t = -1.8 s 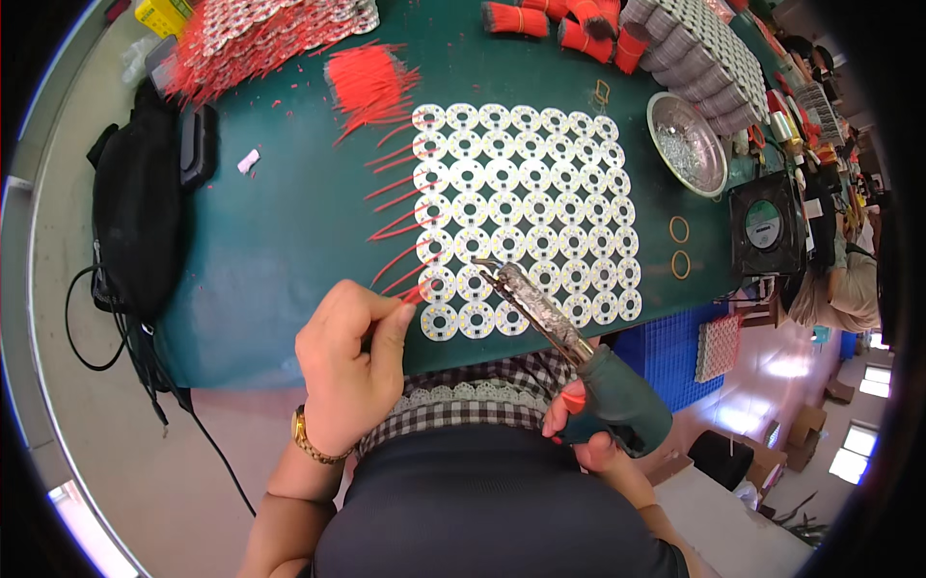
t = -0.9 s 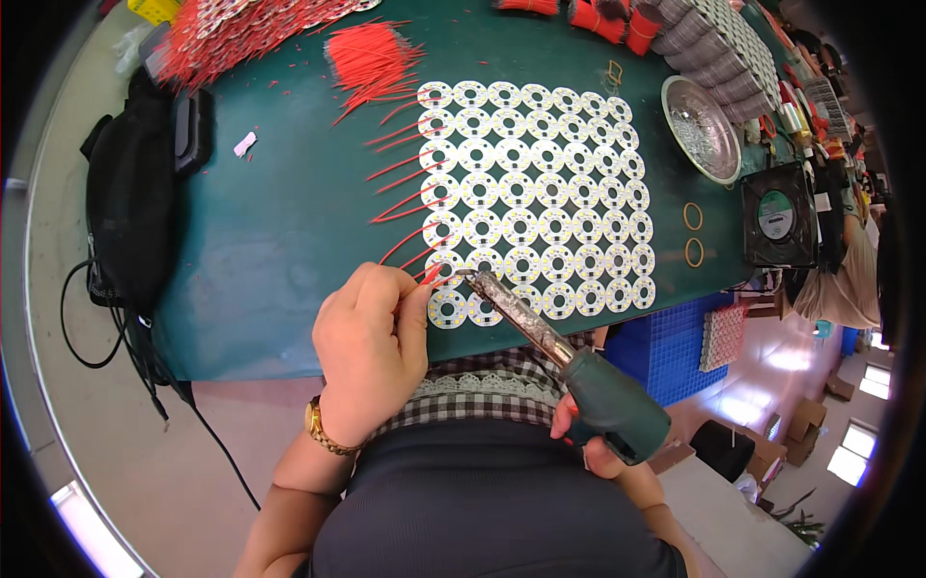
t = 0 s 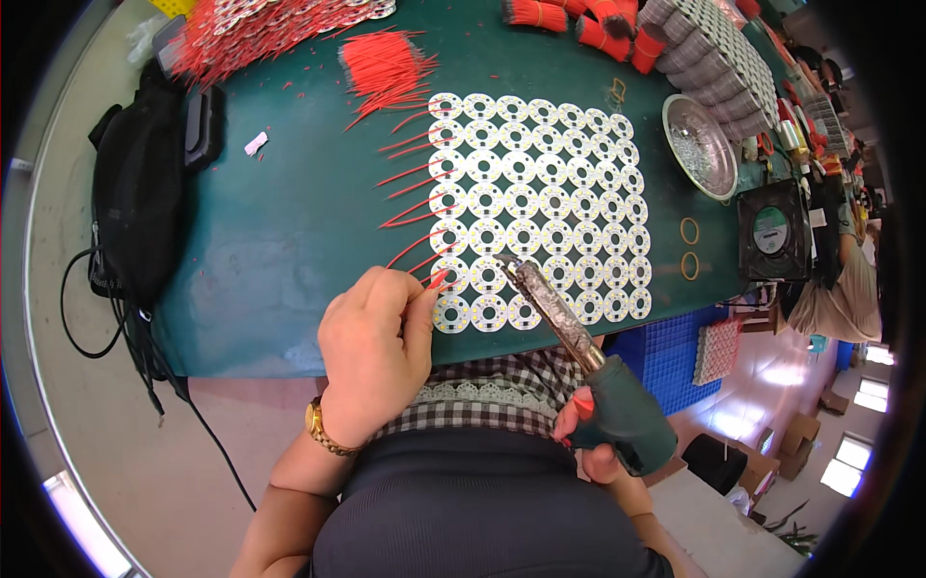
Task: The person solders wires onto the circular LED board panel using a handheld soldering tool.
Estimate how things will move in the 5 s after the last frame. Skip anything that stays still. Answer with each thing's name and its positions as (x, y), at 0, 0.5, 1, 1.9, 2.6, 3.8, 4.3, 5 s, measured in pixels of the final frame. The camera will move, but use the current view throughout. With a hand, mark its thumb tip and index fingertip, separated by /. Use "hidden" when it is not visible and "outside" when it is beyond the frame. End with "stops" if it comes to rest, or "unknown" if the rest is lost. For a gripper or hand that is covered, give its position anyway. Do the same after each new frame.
green soldering gun: (608, 380) (585, 399) (575, 400) (594, 410) (586, 415) (625, 402) (597, 407) (584, 415)
small bunch of red wires: (437, 280) (437, 302) (437, 298) (436, 314) (446, 316) (476, 314) stops
left hand: (428, 295)/(416, 304) (426, 313)/(414, 323) (425, 311)/(416, 319) (425, 321)/(412, 328) (428, 321)/(423, 329) (456, 319)/(453, 321) (452, 311)/(449, 318) (454, 312)/(449, 314)
right hand: (588, 464)/(569, 392) (585, 476)/(559, 415) (577, 469)/(553, 433) (586, 495)/(565, 421) (575, 494)/(556, 431) (617, 479)/(586, 411) (587, 480)/(568, 422) (570, 469)/(568, 431)

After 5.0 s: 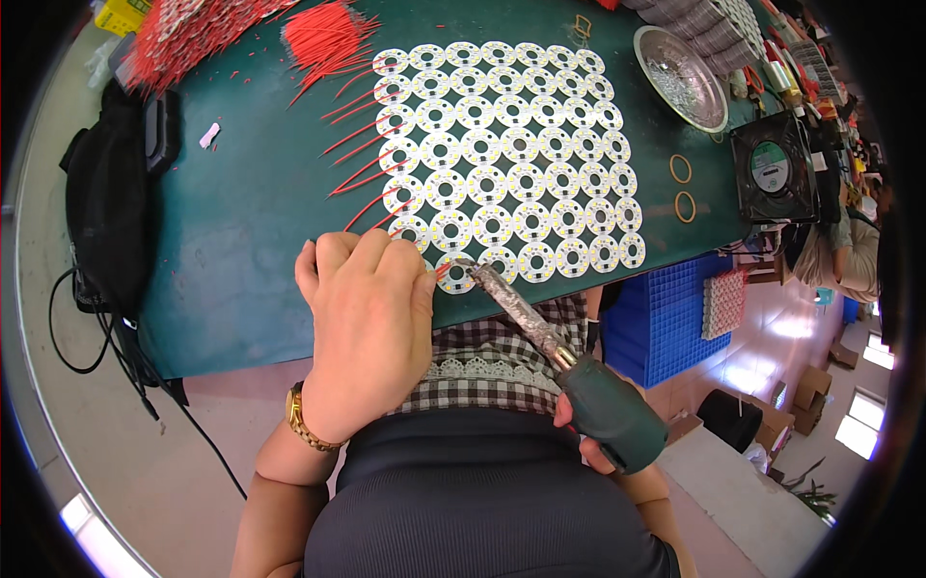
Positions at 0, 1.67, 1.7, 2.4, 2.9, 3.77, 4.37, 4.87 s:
green soldering gun: (582, 380) (650, 350) (651, 349) (621, 324) (661, 231) (580, 386) (577, 386) (596, 363)
white panel of circular LED boards: (514, 155) (513, 156) (503, 154) (488, 161) stops
small bunch of red wires: (441, 270) (386, 261) (371, 260) (401, 267) (420, 272) (419, 288) (415, 282) (414, 254)
left hand: (421, 278)/(415, 280) (372, 275)/(366, 287) (355, 273)/(349, 288) (309, 298)/(290, 307) (408, 278)/(392, 285) (403, 294)/(395, 302) (404, 293)/(396, 302) (403, 270)/(390, 276)
right hand: (570, 441)/(567, 399) (631, 434)/(605, 360) (635, 432)/(608, 358) (618, 416)/(569, 335) (689, 315)/(607, 252) (572, 451)/(561, 405) (571, 437)/(566, 417) (573, 436)/(563, 394)

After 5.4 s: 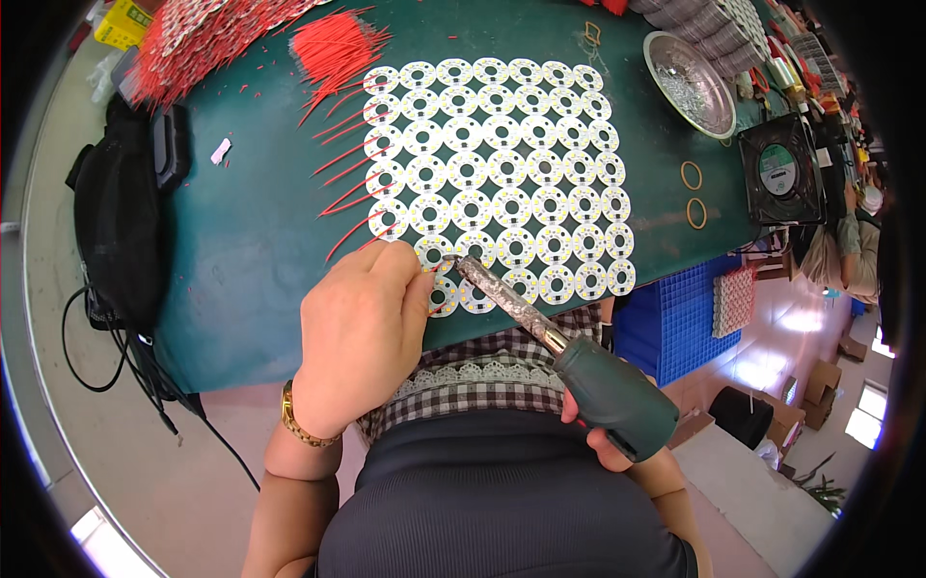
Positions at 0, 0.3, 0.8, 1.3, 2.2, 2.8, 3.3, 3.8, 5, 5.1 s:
green soldering gun: (579, 363) (580, 364) (602, 366) (599, 352) (577, 350) (668, 176) (676, 161) (637, 187) (622, 160) (629, 156)
white panel of circular LED boards: (503, 173) (503, 173) (503, 173) (503, 173) (503, 173) (498, 171) (507, 210) (487, 195) stops
small bunch of red wires: (435, 267) (438, 265) (434, 268) (421, 254) (426, 258) hidden hidden hidden hidden hidden
left hand: (421, 278)/(405, 288) (419, 276)/(403, 287) (424, 276)/(408, 287) (410, 258)/(395, 272) (415, 261)/(400, 275) (421, 216)/(389, 213) (478, 235)/(459, 154) (345, 95)/(339, 84) (331, 99)/(316, 98) (329, 97)/(320, 94)
right hand: (565, 445)/(564, 389) (569, 442)/(573, 408) (579, 437)/(577, 384) (575, 426)/(570, 387) (569, 430)/(566, 393) (696, 241)/(633, 215) (684, 213)/(644, 190) (658, 219)/(615, 190) (631, 210)/(583, 187) (639, 211)/(589, 182)

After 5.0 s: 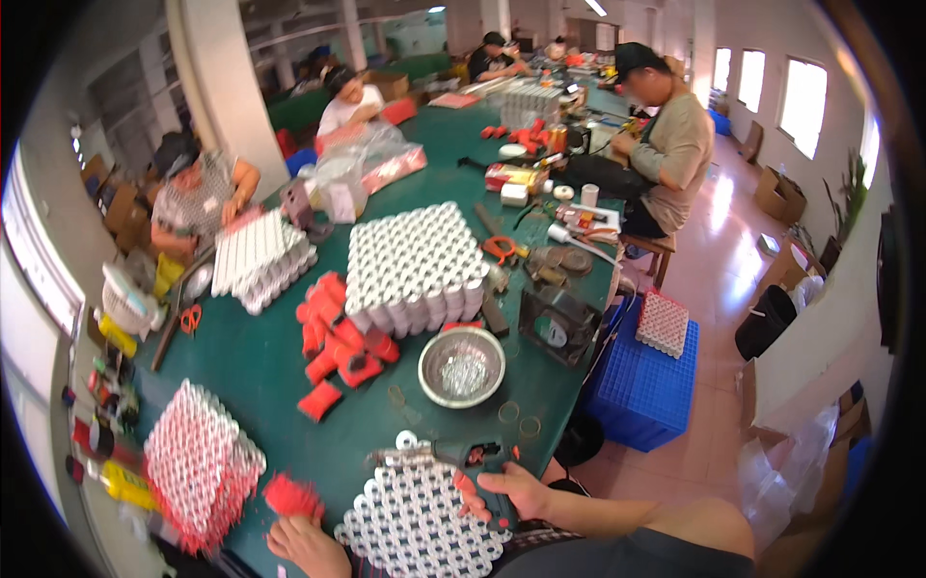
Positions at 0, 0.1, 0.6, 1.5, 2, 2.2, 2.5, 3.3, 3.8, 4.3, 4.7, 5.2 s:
green soldering gun: (463, 457) (463, 453) (471, 449) (445, 476) (422, 502) (416, 506) (418, 505) (422, 505) (424, 501) (436, 477) (435, 492) (431, 504)
small bunch of red wires: hidden hidden (284, 505) (355, 520) (352, 517) (352, 516) (353, 515) (354, 516) (354, 511) (320, 524) (355, 512) (357, 514)
left hand: (315, 516)/(307, 519) (313, 516)/(308, 517) (289, 505)/(287, 505) (353, 524)/(350, 530) (349, 522)/(346, 529) (350, 521)/(346, 528) (350, 522)/(346, 528) (355, 521)/(348, 526) (355, 518)/(348, 523) (324, 539)/(321, 540) (353, 519)/(349, 523) (354, 518)/(348, 525)
right hand: (485, 478)/(460, 483) (488, 476)/(460, 479) (502, 473)/(471, 473) (477, 510)/(450, 498) (461, 537)/(444, 520) (455, 542)/(446, 522) (455, 540)/(448, 526) (457, 540)/(461, 534) (460, 540)/(444, 519) (475, 503)/(440, 504) (475, 532)/(450, 514) (473, 544)/(456, 525)

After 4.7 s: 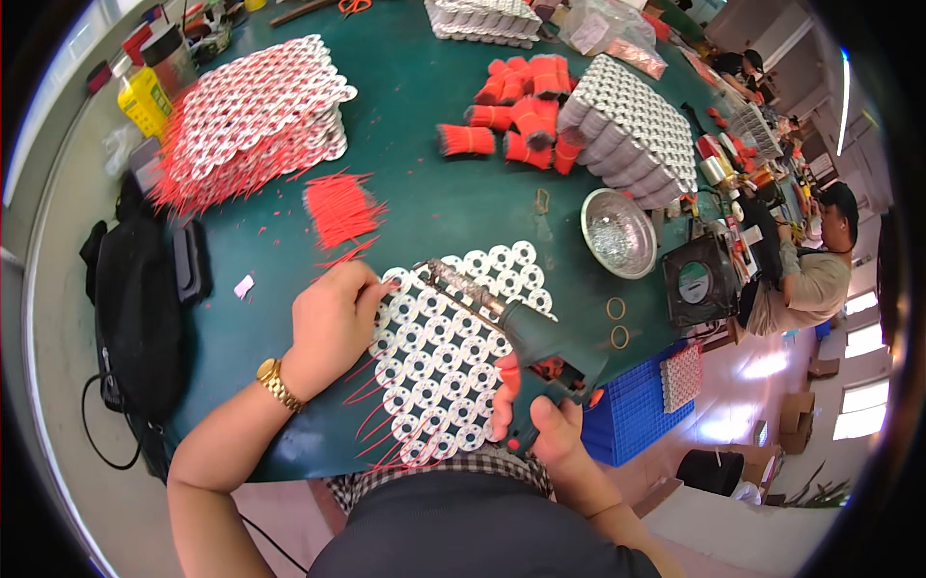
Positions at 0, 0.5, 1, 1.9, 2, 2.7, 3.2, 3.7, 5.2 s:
green soldering gun: (524, 327) (498, 336) (490, 340) (515, 358) (508, 356) (490, 363) (502, 358) (528, 367) (503, 378)
small bunch of red wires: (391, 283) (392, 287) (396, 286) (388, 300) (388, 301) (394, 306) (393, 306) (372, 285) (405, 318)
left hand: (382, 289)/(372, 291) (384, 289)/(370, 293) (391, 288)/(374, 292) (384, 312)/(371, 315) (383, 312)/(370, 315) (386, 311)/(374, 312) (388, 312)/(374, 312) (362, 291)/(355, 291) (398, 322)/(386, 324)
right hand: (542, 403)/(502, 362) (513, 414)/(489, 378) (502, 415)/(488, 406) (533, 441)/(501, 389) (530, 441)/(498, 392) (516, 444)/(493, 413) (518, 440)/(497, 404) (553, 448)/(515, 395) (527, 454)/(500, 412)

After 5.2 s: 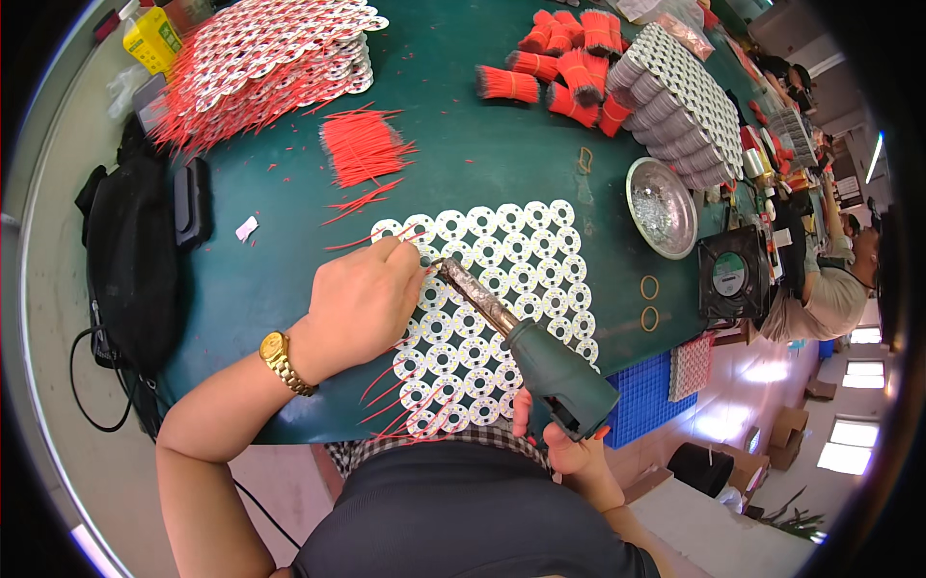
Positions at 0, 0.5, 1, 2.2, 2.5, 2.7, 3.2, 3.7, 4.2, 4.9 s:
green soldering gun: (530, 347) (558, 357) (542, 377) (520, 376) (557, 386) (554, 386) (528, 386) (529, 392) (564, 379) (550, 317)
small bunch of red wires: (427, 269) (424, 270) (413, 279) (420, 287) (419, 288) (428, 306) (429, 299) (428, 299) (428, 298) hidden
left hand: (418, 272)/(404, 273) (419, 273)/(403, 274) (398, 284)/(390, 283) (411, 289)/(397, 294) (410, 289)/(395, 294) (420, 302)/(411, 302) (417, 302)/(410, 304) unknown
right hand: (549, 438)/(520, 384) (553, 457)/(523, 390) (556, 473)/(515, 396) (533, 460)/(508, 425) (557, 474)/(520, 413) (557, 481)/(524, 404) (541, 463)/(511, 417) (529, 466)/(512, 435) (583, 467)/(527, 397) (591, 415)/(523, 356)

